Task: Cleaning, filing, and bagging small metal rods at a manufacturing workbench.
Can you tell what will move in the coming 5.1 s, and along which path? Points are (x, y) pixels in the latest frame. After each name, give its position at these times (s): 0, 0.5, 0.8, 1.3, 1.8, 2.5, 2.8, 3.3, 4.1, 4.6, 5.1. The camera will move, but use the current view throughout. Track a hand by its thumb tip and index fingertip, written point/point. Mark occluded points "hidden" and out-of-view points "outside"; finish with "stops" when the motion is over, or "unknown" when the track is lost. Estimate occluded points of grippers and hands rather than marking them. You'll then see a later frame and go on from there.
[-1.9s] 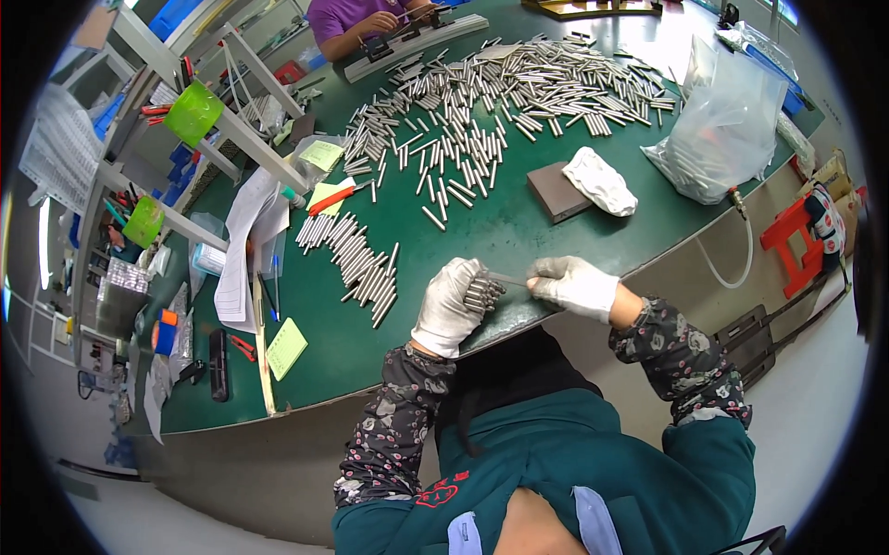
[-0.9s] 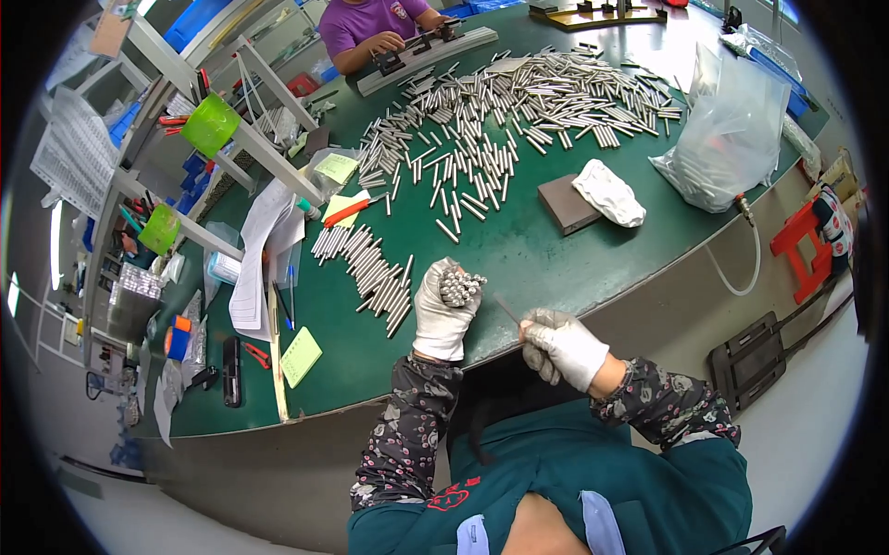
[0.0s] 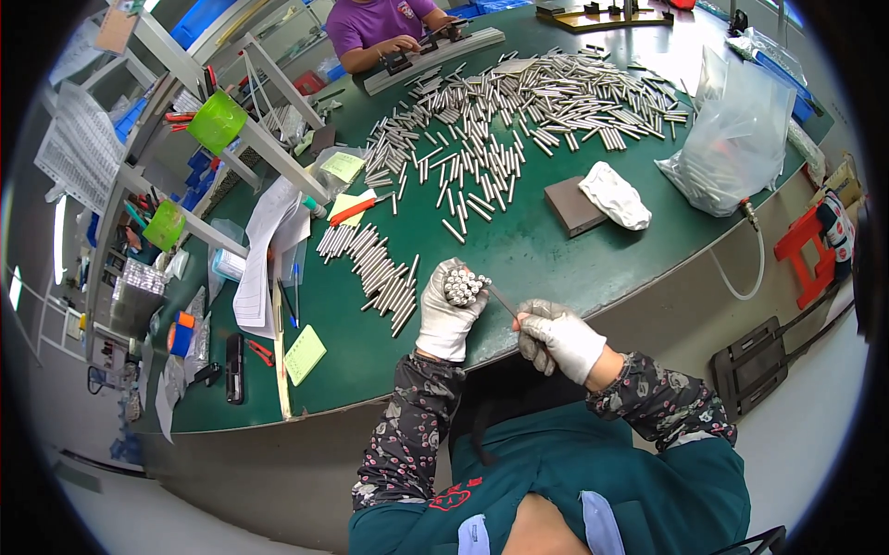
red-handled needle file: (513, 312) (508, 306) (500, 307) (524, 305) (499, 293) (530, 257) (531, 267) (530, 270) (539, 267) stops
brown sanding sponge: (575, 205) (575, 205) (575, 205) (575, 205) (575, 205) (575, 205) (575, 205) (575, 205) (575, 197) (486, 267) (481, 267)
white cloth rag: (614, 196) (614, 196) (614, 196) (614, 196) (614, 196) (614, 196) (614, 196) (614, 196) (646, 198) stops
right hand: (518, 317)/(519, 329) (513, 307)/(513, 318) (505, 312)/(506, 322) (527, 308)/(527, 320) (509, 293)/(508, 299) (542, 258)/(542, 257) (546, 266)/(543, 261) (531, 277)/(530, 267) (570, 218)/(579, 178) (505, 283)/(485, 236) (504, 291)/(478, 240)

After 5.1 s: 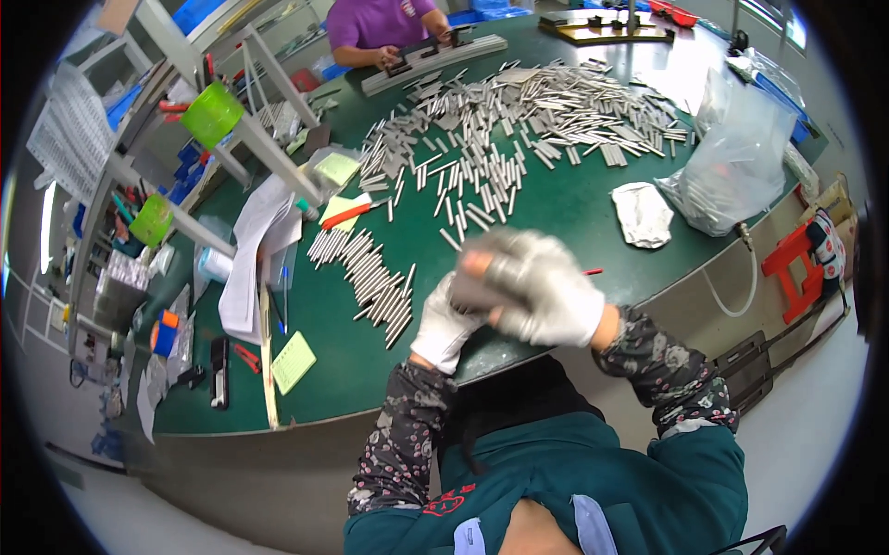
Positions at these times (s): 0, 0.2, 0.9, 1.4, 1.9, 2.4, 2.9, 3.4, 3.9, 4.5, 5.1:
bundle of metal rods: (461, 298) (461, 297) (614, 152) (725, 105) (739, 113) (712, 186) (717, 185) hidden hidden hidden hidden
brown sanding sponge: (483, 283) (539, 221) (560, 240) stops
clear plastic bag of metal rods: (725, 173) (725, 173) (725, 173) (718, 186) (716, 184) (723, 192) (715, 194) (714, 184) (703, 179) (693, 179) (676, 175)
left hand: (491, 312)/(475, 275) (485, 319)/(467, 283) (638, 189)/(628, 175) (739, 144)/(735, 117) (752, 149)/(753, 121) (698, 181)/(696, 175) (706, 181)/(705, 171) (675, 172)/(701, 149) (681, 116)/(680, 107) (655, 139)/(670, 122) (583, 312)/(610, 265)
right hand: (504, 307)/(480, 254) (536, 259)/(536, 220) (759, 204)/(758, 177) (738, 181)/(738, 190) (743, 200)/(737, 190) (752, 206)/(753, 203) (753, 204)/(753, 199) (752, 207)/(753, 197) (754, 165)/(760, 168) (758, 228)/(779, 193) (695, 230)/(732, 175)

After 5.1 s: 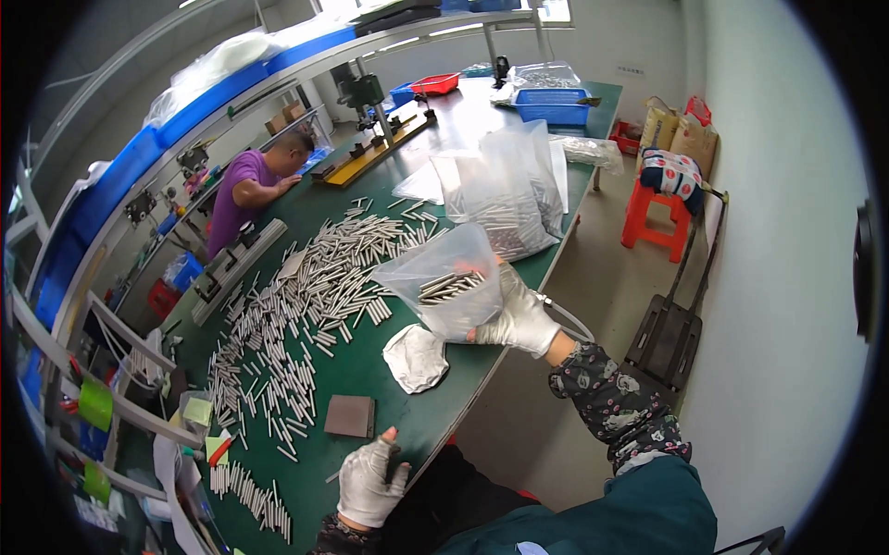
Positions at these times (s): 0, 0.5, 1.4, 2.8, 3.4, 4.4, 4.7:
clear plastic bag of metal rods: (446, 283) (455, 310) (468, 314) stops
loose metal rods: hidden (391, 290) (391, 290) (327, 338) (321, 359) stops
left hand: (403, 467)/(392, 429) (417, 500)/(407, 482) (386, 506)/(382, 492) unknown
right hand: (466, 342)/(488, 254) (471, 300)/(473, 277) (445, 241)/(458, 232) (307, 323)/(327, 327) (427, 226)/(440, 213) (459, 232)/(456, 230) (416, 264)/(418, 267)

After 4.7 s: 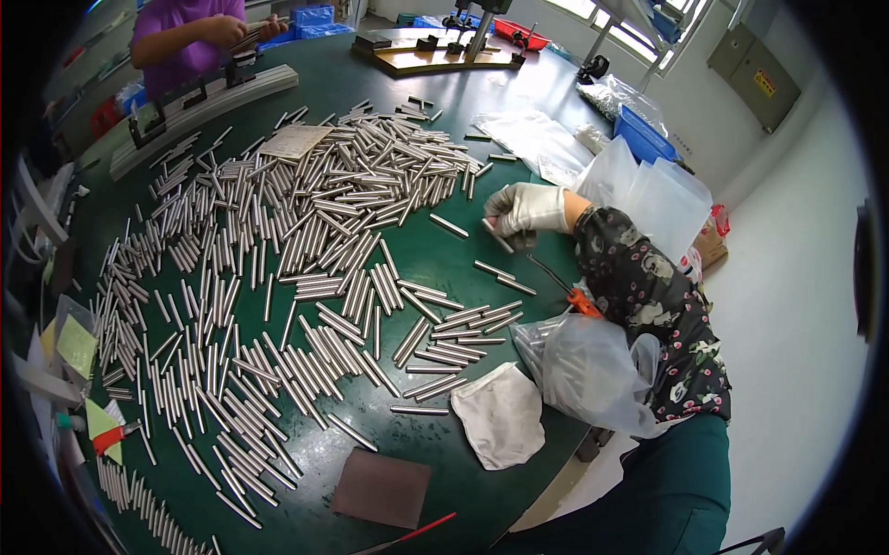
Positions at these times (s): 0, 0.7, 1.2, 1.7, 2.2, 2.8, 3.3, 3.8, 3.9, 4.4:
clear plastic bag of metal rods: (586, 370) (586, 370) (586, 370) (586, 370) (586, 370) (586, 370) (602, 365) (596, 340) (615, 327) (646, 336)
left hand: outside outside outside outside outside outside outside/(368, 549) (377, 550)/(375, 534) stops
right hand: (499, 237)/(493, 238) (530, 172)/(511, 151) (528, 179)/(504, 155) (544, 209)/(531, 195) (517, 188)/(511, 174) (678, 466)/(675, 364) (656, 425)/(654, 359) (634, 365)/(629, 363) (668, 322)/(655, 330) (708, 309)/(694, 321)

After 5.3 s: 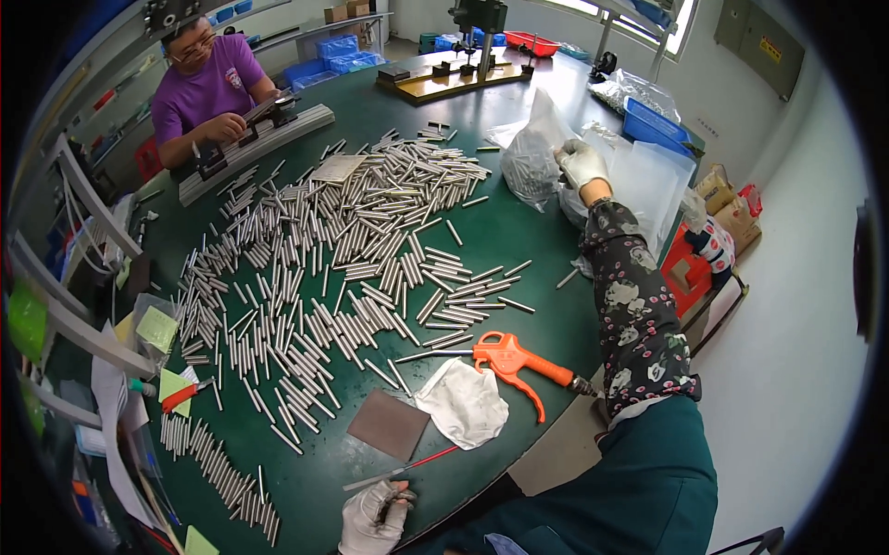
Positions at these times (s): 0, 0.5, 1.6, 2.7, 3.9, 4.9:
left hand: (403, 504)/(405, 490) (394, 499)/(393, 484) (395, 479)/(392, 466) (251, 529)/(240, 520) (319, 554)/(323, 548) (391, 523)/(401, 526)
right hand: (553, 151)/(560, 154) (582, 116)/(577, 107) (395, 352)/(393, 336) outside (682, 341)/(680, 324) (731, 358)/(725, 349)

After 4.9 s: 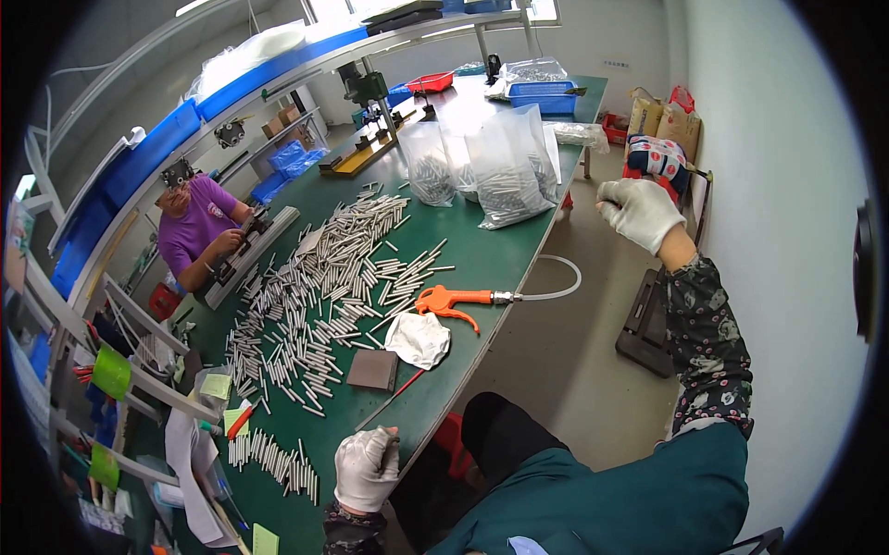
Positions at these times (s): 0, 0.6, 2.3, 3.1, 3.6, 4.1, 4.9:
stack of empty clear plastic bags: hidden hidden (449, 161) (447, 168) (415, 82) (388, 154) (336, 483)
left hand: (389, 443)/(392, 438) (399, 449)/(400, 434) outside (462, 482)/(458, 479) (444, 438)/(440, 440) (417, 467)/(409, 457) (269, 514)/(273, 499)
right hand: (605, 204)/(601, 203) (586, 216)/(585, 212) (473, 158)/(475, 157) (461, 158)/(457, 157) (427, 59)/(432, 54) (424, 83)/(421, 91) (366, 369)/(355, 352)

